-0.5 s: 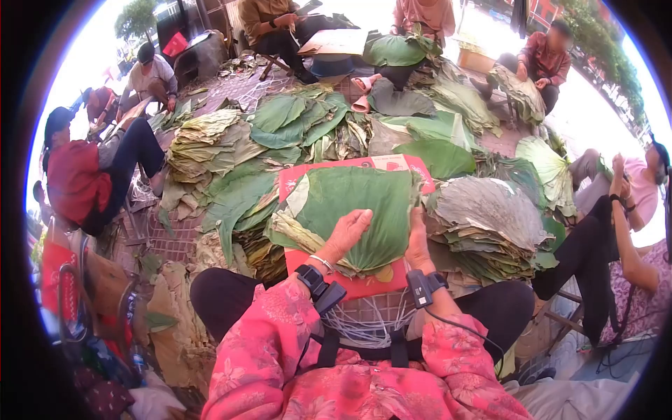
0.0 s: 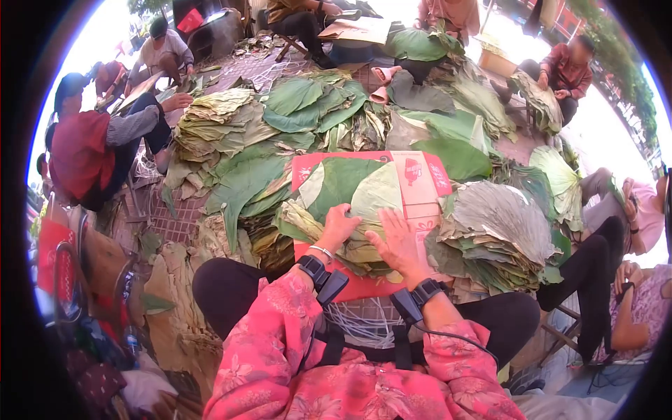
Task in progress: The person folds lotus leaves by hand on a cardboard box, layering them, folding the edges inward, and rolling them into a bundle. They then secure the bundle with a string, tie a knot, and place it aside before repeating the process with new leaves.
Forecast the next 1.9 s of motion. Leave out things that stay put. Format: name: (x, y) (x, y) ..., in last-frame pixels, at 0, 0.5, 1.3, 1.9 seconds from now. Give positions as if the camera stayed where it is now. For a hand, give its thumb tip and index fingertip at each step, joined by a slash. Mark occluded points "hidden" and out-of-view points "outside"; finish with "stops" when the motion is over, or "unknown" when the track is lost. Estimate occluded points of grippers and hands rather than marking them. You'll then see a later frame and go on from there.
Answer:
layered green lotus leaves: (349, 208) (343, 211) (343, 210) (364, 203)
left hand: (360, 219)/(354, 213) (298, 224)/(280, 217) (298, 223)/(293, 222) (357, 233)/(365, 218)
right hand: (368, 236)/(382, 211) (352, 223)/(361, 200) (352, 223)/(361, 199) (358, 229)/(361, 206)

